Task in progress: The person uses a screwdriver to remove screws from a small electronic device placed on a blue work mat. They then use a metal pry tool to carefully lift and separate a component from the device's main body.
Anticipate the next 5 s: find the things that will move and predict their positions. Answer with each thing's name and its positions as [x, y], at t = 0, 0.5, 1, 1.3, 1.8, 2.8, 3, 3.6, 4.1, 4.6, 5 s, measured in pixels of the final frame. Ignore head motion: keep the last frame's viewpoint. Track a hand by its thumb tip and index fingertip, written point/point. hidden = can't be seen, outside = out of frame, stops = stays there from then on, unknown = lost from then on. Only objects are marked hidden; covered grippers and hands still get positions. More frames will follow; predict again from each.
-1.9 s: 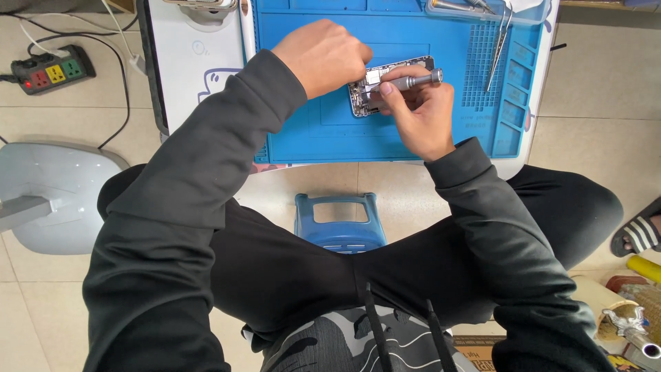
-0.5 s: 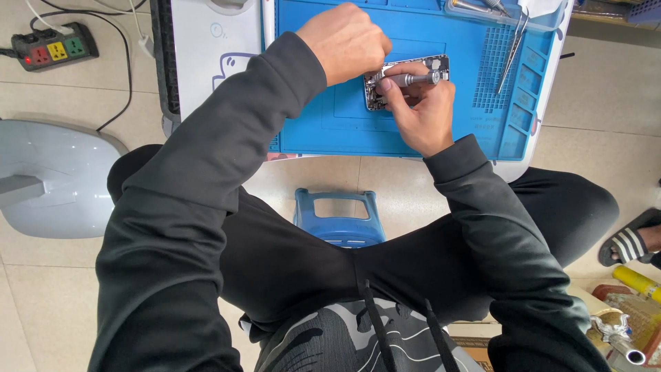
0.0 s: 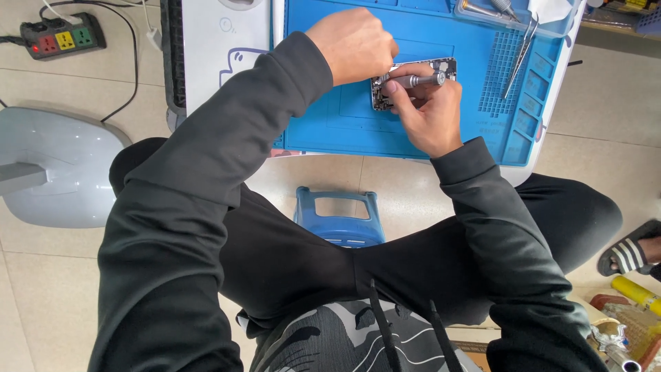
opened smartphone body: [413, 84] [415, 85] [415, 85] [415, 84] [414, 88] [405, 79] [376, 61] [380, 88] [383, 85] stops
silver precision screwdriver: [415, 81] [421, 77] [419, 78] [420, 78] [467, 55] [537, 43] [531, 51] [497, 67] [492, 65] [495, 66] [485, 68]
left hand: [355, 44]/[355, 66] [351, 52]/[348, 76] [358, 56]/[352, 73] [351, 53]/[353, 73] [384, 73]/[375, 59] [388, 86]/[374, 57] [372, 44]/[355, 8] [399, 72]/[400, 30] [408, 93]/[400, 54] [396, 99]/[410, 82] [400, 95]/[413, 82]
right hand: [390, 83]/[391, 78] [394, 79]/[395, 73] [395, 79]/[396, 73] [396, 79]/[395, 74] [446, 53]/[442, 45] [531, 35]/[510, 28] [522, 40]/[502, 39] [485, 58]/[473, 59] [475, 56]/[464, 57] [481, 57]/[473, 56] [466, 62]/[461, 62]

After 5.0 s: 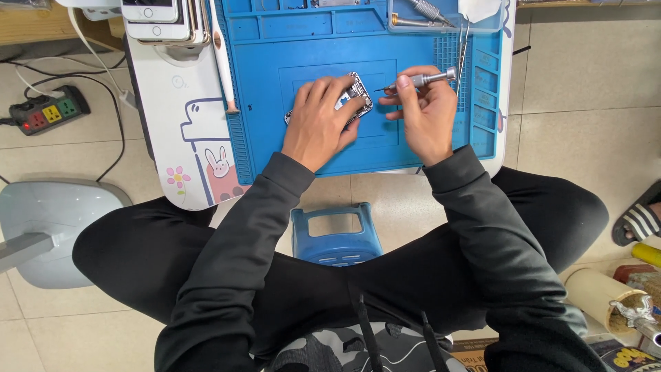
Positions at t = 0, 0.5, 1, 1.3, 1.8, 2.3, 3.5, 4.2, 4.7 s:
opened smartphone body: [330, 109] [328, 110] [327, 109] [326, 107] [319, 101] stops
silver precision screwdriver: [421, 80] [416, 76] [416, 73] [416, 76] [396, 85] [390, 86] [390, 90] stops
left hand: [353, 116]/[361, 103] [354, 114]/[361, 102] [354, 122]/[367, 101] [338, 126]/[366, 103] [332, 127]/[356, 105] [334, 127]/[354, 103] [340, 121]/[346, 102] [313, 131]/[303, 111] [342, 132]/[337, 98]
right hand: [402, 78]/[399, 77] [396, 73]/[395, 74] [397, 71]/[396, 72] [396, 74]/[394, 74] [374, 88]/[375, 91] [370, 90]/[370, 94] [368, 94]/[371, 96] stops

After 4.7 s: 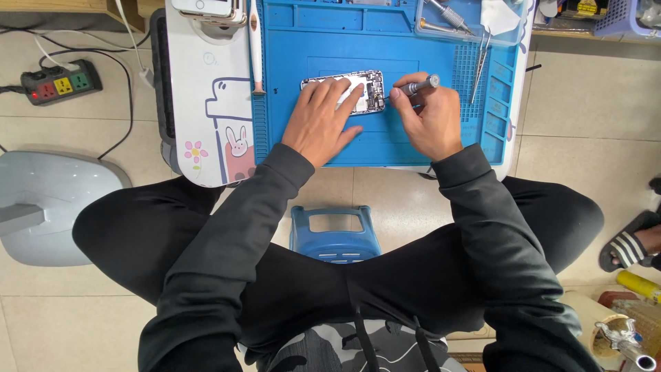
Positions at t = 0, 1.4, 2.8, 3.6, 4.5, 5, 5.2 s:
opened smartphone body: [342, 95] [344, 95] [343, 93] [344, 93] [345, 92] [330, 94] [328, 98]
silver precision screwdriver: [415, 88] [418, 87] [415, 86] [411, 88] [434, 79] [409, 85] [401, 87]
left hand: [362, 124]/[362, 90] [355, 114]/[363, 93] [360, 113]/[365, 98] [364, 120]/[362, 99] [363, 112]/[366, 60] [345, 86]/[345, 64] [342, 90]/[343, 67]
right hand: [396, 89]/[398, 88] [397, 88]/[399, 90] [398, 87]/[400, 86] [393, 88]/[396, 88] [411, 76]/[412, 77] [389, 88]/[388, 80] [385, 89]/[385, 83]

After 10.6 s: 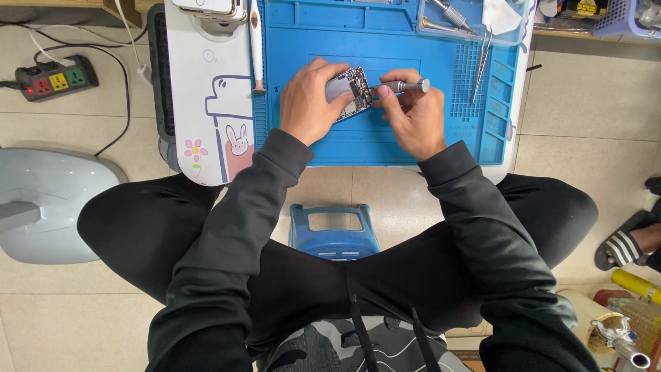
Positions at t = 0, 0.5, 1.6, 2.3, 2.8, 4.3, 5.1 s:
silver precision screwdriver: [404, 87] [413, 84] [467, 51] [475, 16] [475, 16] hidden hidden
metal tweezers: [481, 64] [481, 64] [481, 64] [481, 64] [480, 69] [392, 127] hidden
left hand: [352, 94]/[346, 65] [351, 97]/[348, 68] [367, 110]/[365, 89] [358, 121]/[361, 113] [362, 130]/[365, 122] stops
right hand: [380, 88]/[382, 81] [391, 85]/[392, 82] [456, 52]/[460, 33] [487, 8]/outside [477, 52]/[483, 48] [382, 122]/[381, 139] [379, 119]/[387, 132]

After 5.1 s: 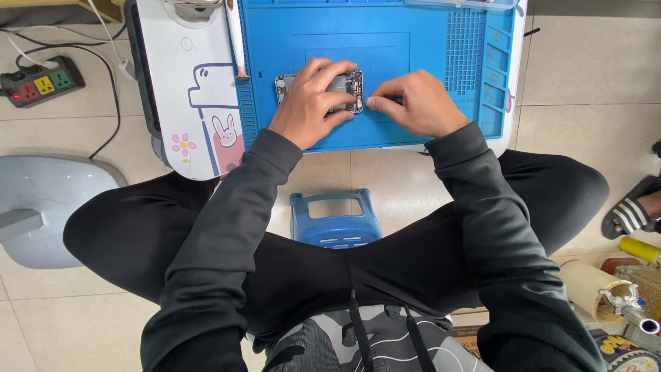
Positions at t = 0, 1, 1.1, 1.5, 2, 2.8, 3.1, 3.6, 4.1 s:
metal tweezers: hidden hidden hidden hidden [414, 71] [453, 83] [425, 87] [428, 69] [426, 72]
right hand: [369, 100]/[379, 113] [365, 96]/[373, 112] [367, 97]/[381, 117] [366, 94]/[372, 102] [414, 70]/[400, 68] [425, 56]/[411, 62] [409, 66]/[408, 57] [403, 73]/[405, 75] [403, 69]/[410, 62]

